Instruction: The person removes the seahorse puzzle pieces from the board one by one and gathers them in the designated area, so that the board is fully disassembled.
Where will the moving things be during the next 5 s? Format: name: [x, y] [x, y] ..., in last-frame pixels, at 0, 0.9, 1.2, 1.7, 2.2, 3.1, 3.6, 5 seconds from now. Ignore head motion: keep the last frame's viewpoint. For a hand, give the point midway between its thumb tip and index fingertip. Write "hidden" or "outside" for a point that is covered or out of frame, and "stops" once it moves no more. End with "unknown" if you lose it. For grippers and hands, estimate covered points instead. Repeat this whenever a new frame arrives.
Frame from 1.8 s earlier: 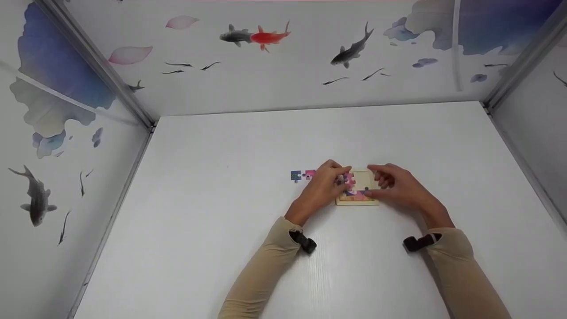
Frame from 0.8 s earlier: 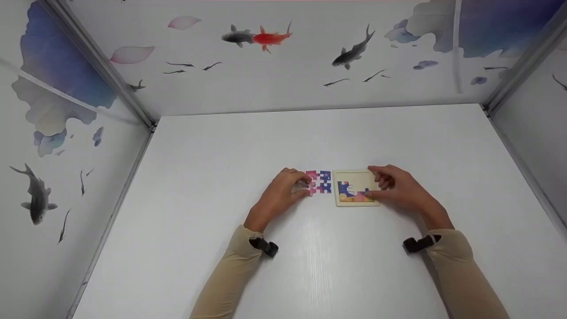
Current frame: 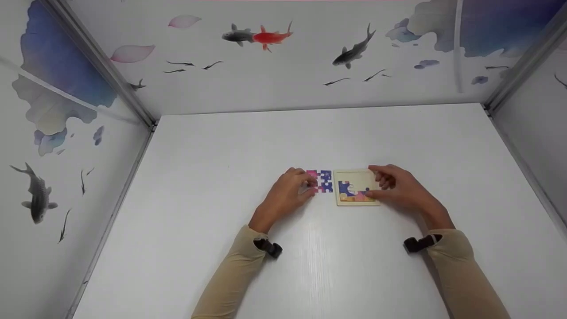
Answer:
blue and white puzzle piece: [346, 187] [344, 187] [345, 188] [345, 188] [344, 185] [305, 183] [298, 187] hidden
left hand: [319, 189] [349, 189] [350, 190] [350, 189] [349, 183] [315, 182] [302, 188] [334, 196]

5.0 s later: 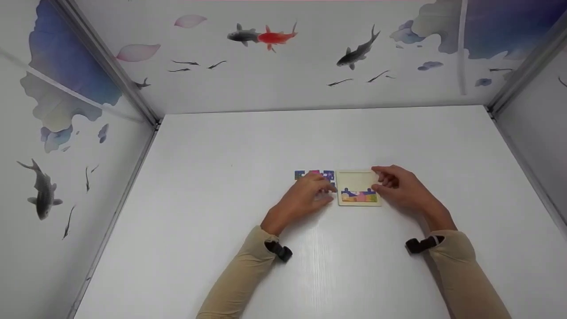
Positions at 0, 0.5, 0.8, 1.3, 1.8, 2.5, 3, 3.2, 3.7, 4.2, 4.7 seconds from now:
green and blue corner puzzle piece: [372, 197] [372, 197] [373, 197] [372, 197] [372, 197] [373, 198] [373, 198] [372, 198] [339, 197] [332, 199] [333, 202]
left hand: [337, 196] [370, 196] [372, 198] [372, 196] [373, 194] [376, 195] [375, 198] [374, 197] [344, 199] [334, 198] [334, 205]

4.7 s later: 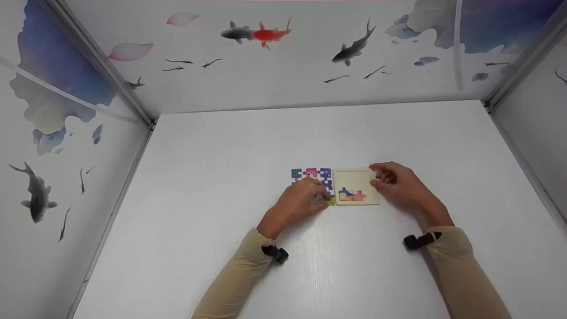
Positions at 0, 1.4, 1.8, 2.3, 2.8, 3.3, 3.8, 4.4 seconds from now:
pink and orange edge puzzle piece: [357, 196] [358, 196] [358, 196] [359, 196] [342, 192] [317, 198] stops
left hand: [331, 202] [360, 196] [360, 196] [363, 198] [347, 194] [323, 198] [318, 201] [324, 199]

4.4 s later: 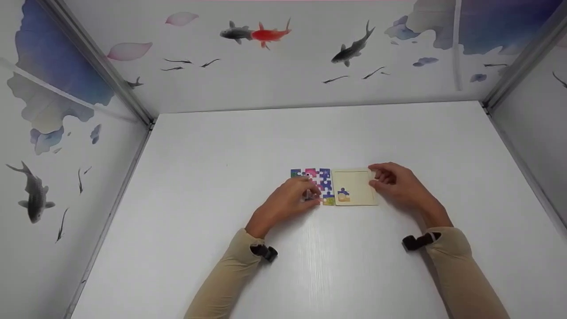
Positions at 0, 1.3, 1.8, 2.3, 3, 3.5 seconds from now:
orange and blue corner puzzle piece: [343, 196] [343, 196] [344, 196] [338, 194] [303, 199] [298, 202]
left hand: [323, 200] [349, 196] [351, 198] [344, 194] [309, 200] [301, 203]

